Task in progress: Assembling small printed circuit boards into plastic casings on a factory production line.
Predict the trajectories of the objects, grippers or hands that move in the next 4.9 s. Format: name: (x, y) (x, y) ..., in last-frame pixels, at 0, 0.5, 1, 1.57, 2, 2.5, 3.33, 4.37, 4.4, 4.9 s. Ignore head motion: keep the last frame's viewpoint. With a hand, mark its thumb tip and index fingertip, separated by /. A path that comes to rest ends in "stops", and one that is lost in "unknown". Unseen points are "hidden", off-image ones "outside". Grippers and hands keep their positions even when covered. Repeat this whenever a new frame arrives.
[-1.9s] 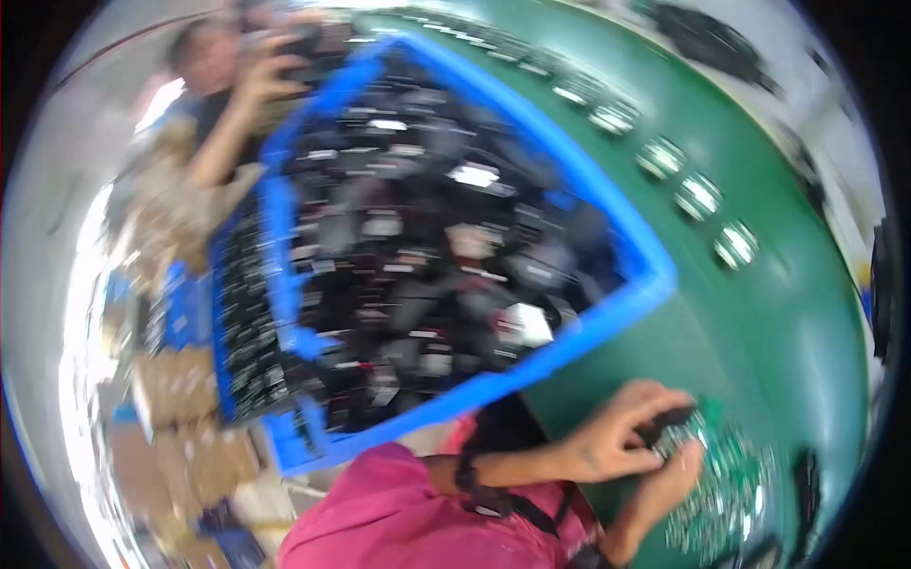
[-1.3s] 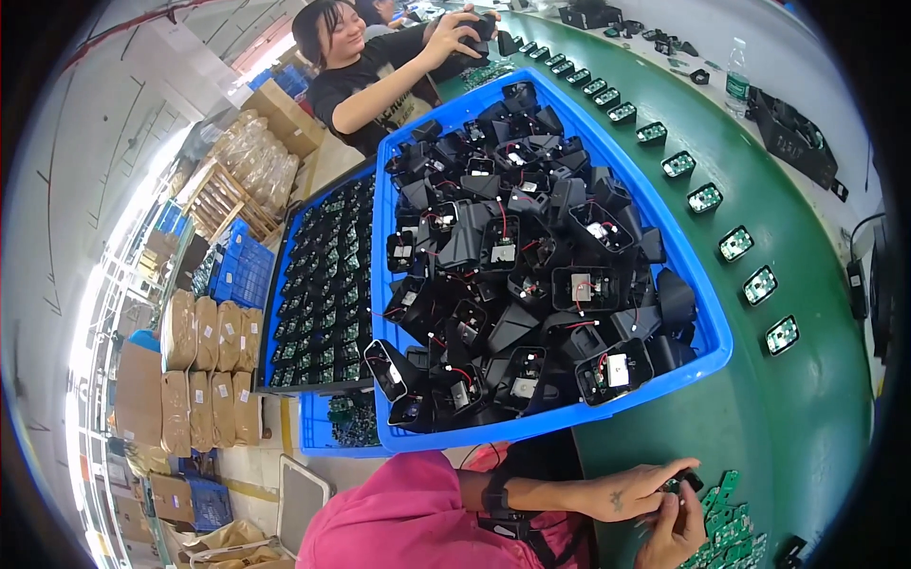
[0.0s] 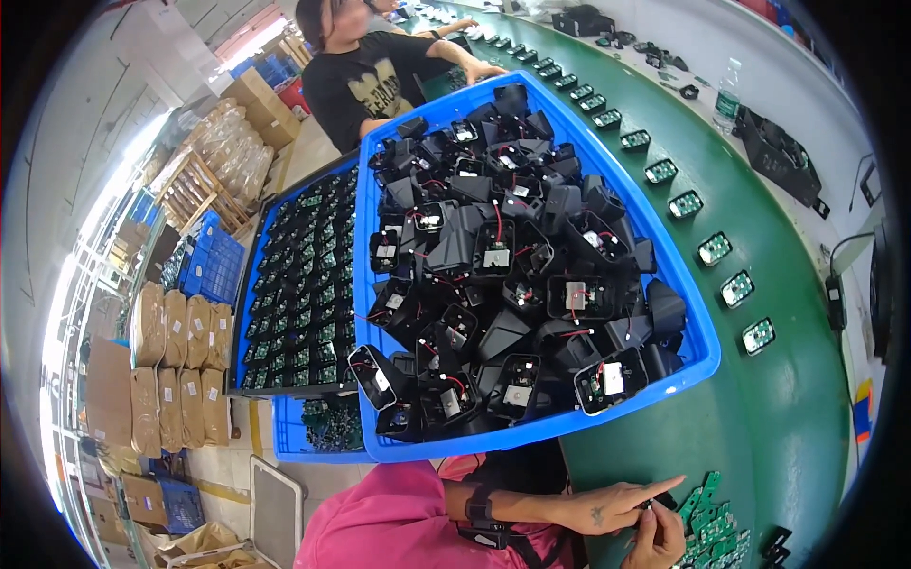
black plastic casing: (660, 505) (672, 484) (674, 492) (659, 484) (650, 490) (645, 497) (659, 493) (654, 483) (654, 483) (654, 471)
green circuit board: (649, 508) (664, 497) (662, 504) (653, 497) (647, 493) (649, 504) (656, 496) (655, 480) (655, 479) (654, 469)
left hand: (641, 516)/(680, 475) (639, 502)/(679, 458) (636, 511)/(687, 464) (631, 507)/(679, 469) (622, 513)/(670, 471) (631, 511)/(674, 479) (637, 494)/(675, 467) (635, 480)/(660, 457) (635, 480)/(661, 458) (636, 466)/(658, 444)
right hand: (652, 508)/(658, 500) (665, 514)/(662, 517) (650, 522)/(655, 523) (656, 507)/(653, 514) (667, 498)/(653, 519) (663, 503)/(656, 505) (652, 509)/(640, 528) (655, 483)/(674, 459) (656, 481)/(674, 459) (633, 498)/(686, 448)

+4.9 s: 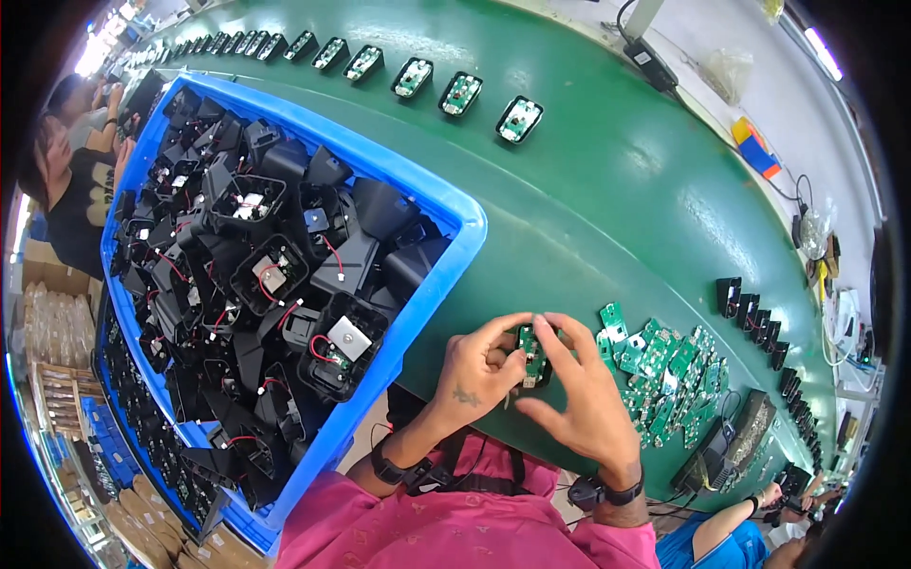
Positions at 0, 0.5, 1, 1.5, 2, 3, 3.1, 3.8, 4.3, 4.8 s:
black plastic casing: (532, 354) (579, 154) (563, 137) stops
green circuit board: (530, 353) (578, 154) (563, 136) stops
black plastic casing: (342, 344) (342, 344) (342, 344) (476, 438) (516, 421) (547, 381) (551, 381) (525, 332) (598, 355) (573, 353)
green circuit board: (613, 320) (613, 320) (613, 320) (613, 320) (613, 320) (613, 320) (613, 320) (622, 327) (624, 357) (587, 358)
left hand: (515, 354)/(524, 316) (527, 349)/(524, 317) (540, 357)/(537, 325) (490, 360)/(541, 336) (510, 387)/(552, 359) (534, 384)/(539, 352) (534, 382)/(537, 350) (530, 364)/(507, 296) (571, 389)/(571, 316) (569, 388)/(549, 302)
right hand: (533, 390)/(550, 312) (565, 179)/(594, 132) (437, 304)/(450, 276) (557, 371)/(564, 364) (512, 436)/(520, 422) (540, 400)/(546, 395) (543, 401)/(549, 397) (634, 320)/(646, 309) (624, 343)/(611, 358) (609, 347)/(594, 350)

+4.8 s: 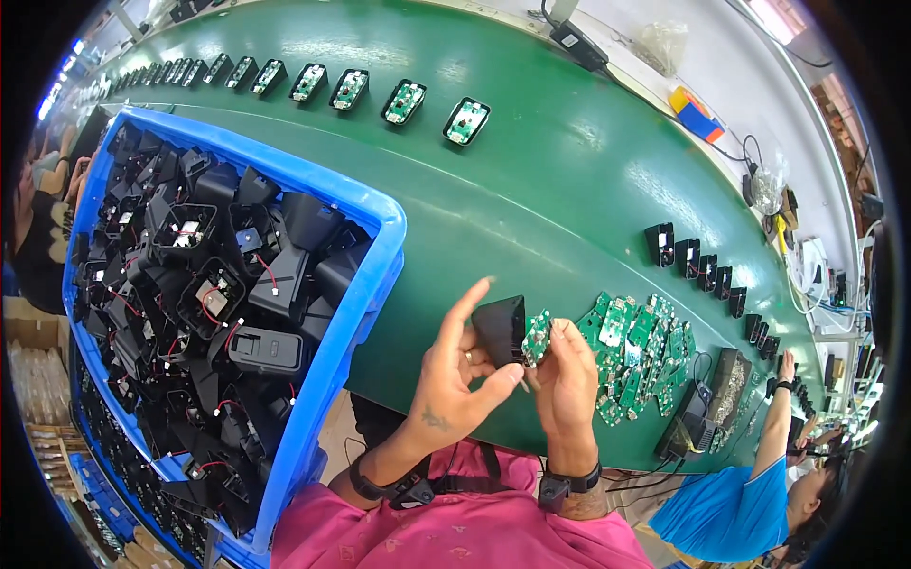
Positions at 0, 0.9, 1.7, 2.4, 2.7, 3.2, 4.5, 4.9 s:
black plastic casing: (501, 330) (495, 345) (538, 343) (550, 323) (513, 321) (524, 335) (590, 370) (590, 366)
green circuit board: (537, 339) (560, 350) (572, 347) (547, 344) (510, 335) (515, 349) (571, 389) (571, 380)
left hand: (520, 371)/(487, 287) (497, 355)/(486, 306) (541, 382)/(525, 289) (531, 364)/(515, 292) (489, 349)/(485, 292) (517, 355)/(502, 306) (548, 403)/(564, 328) (546, 393)/(561, 326)
right hand: (558, 324)/(543, 330) (581, 334)/(565, 337) (570, 337)/(552, 340) (563, 336)/(549, 341) (526, 339)/(527, 333) (525, 363)/(513, 357) (569, 408)/(575, 408) (561, 401)/(563, 402)

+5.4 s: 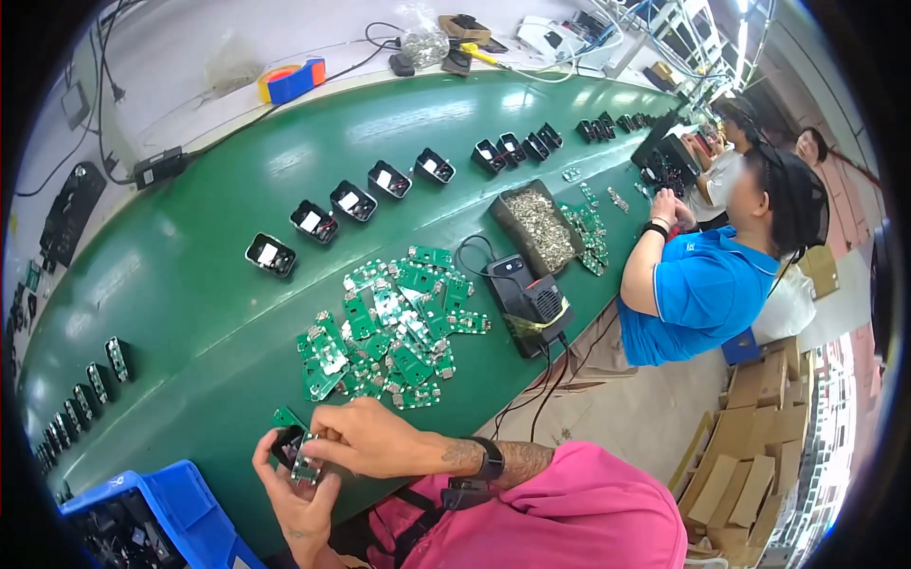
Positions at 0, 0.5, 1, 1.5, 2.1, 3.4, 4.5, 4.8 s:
black plastic casing: (292, 448) (298, 448) (295, 444) (323, 434) (333, 429) (167, 313) (153, 318) (153, 318)
green circuit board: (307, 459) (304, 452) (293, 465) (324, 443) (330, 428) (166, 314) (151, 318) (151, 318)
black plastic casing: (270, 256) (270, 256) (270, 256) (270, 256) (270, 256) (270, 256) (225, 280) (211, 382)
green circuit board: (285, 418) (285, 418) (285, 418) (285, 418) (285, 418) (285, 418) (327, 410) (342, 406)
left hand: (325, 472)/(266, 430) (331, 464)/(275, 428) (316, 450)/(263, 426) (320, 450)/(287, 420) (327, 445)/(300, 416) (159, 322)/(154, 303) (245, 288)/(205, 273) (245, 392)/(220, 351)
right hand: (309, 449)/(322, 438) (317, 457)/(327, 454) (317, 480)/(336, 477) (336, 444)/(344, 447) (329, 428)/(316, 400) (336, 471)/(318, 450) (302, 438)/(299, 420) (355, 391)/(346, 371)

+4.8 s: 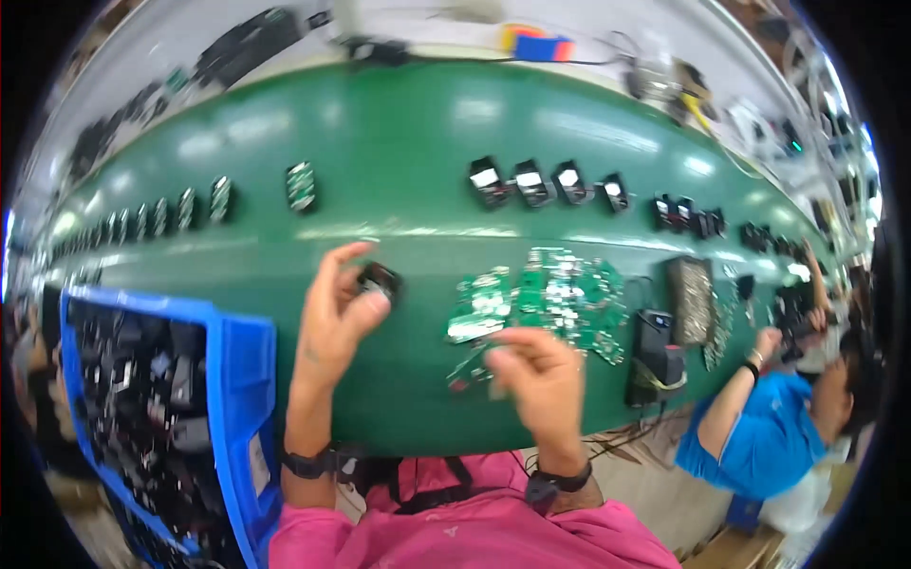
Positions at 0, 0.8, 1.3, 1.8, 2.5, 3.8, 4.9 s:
black plastic casing: (377, 283) (422, 345) (441, 349) (443, 360) (444, 351) (422, 357) (397, 378)
green circuit board: (473, 366) (464, 346) (477, 337) (469, 342) (448, 365) (426, 376) (404, 385)
left hand: (386, 308)/(370, 254) (420, 361)/(427, 320) (443, 365)/(439, 322) (453, 375)/(445, 333) (438, 373)/(431, 326) (425, 390)/(401, 332) (408, 402)/(378, 350)
right hand: (490, 357)/(489, 335) (487, 368)/(497, 351) (496, 360)/(504, 341) (488, 365)/(498, 349) (489, 367)/(474, 350) (456, 385)/(459, 383) (429, 383)/(434, 376)

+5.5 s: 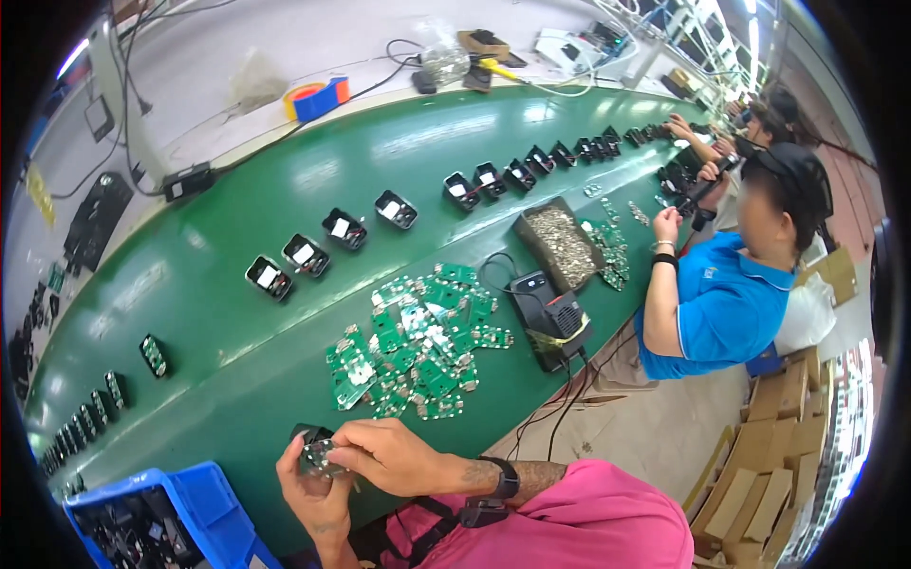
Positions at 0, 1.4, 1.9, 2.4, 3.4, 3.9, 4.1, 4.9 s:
black plastic casing: (313, 448) (336, 432) (193, 325) (180, 335) stops
green circuit board: (320, 455) (333, 429) (192, 325) (179, 335) stops
black plastic casing: (269, 277) (269, 277) (269, 277) (241, 290) (289, 436) (300, 422) (322, 429) (309, 419)
green circuit board: hidden hidden hidden hidden (382, 404) (370, 409) (367, 420) (357, 418)
left hand: (349, 470)/(297, 439) (336, 440)/(313, 412) (197, 327)/(183, 315) (280, 295)/(232, 279) (350, 431)/(307, 397) (354, 438)/(312, 393) (367, 450)/(328, 390) (355, 434)/(316, 393)
right hand: (333, 458)/(340, 455) (339, 425)/(325, 398) (345, 486)/(337, 468) (366, 376)/(376, 351) (381, 408)/(370, 419) (376, 402)/(368, 405) (374, 403)/(373, 394) (368, 425)/(369, 423)

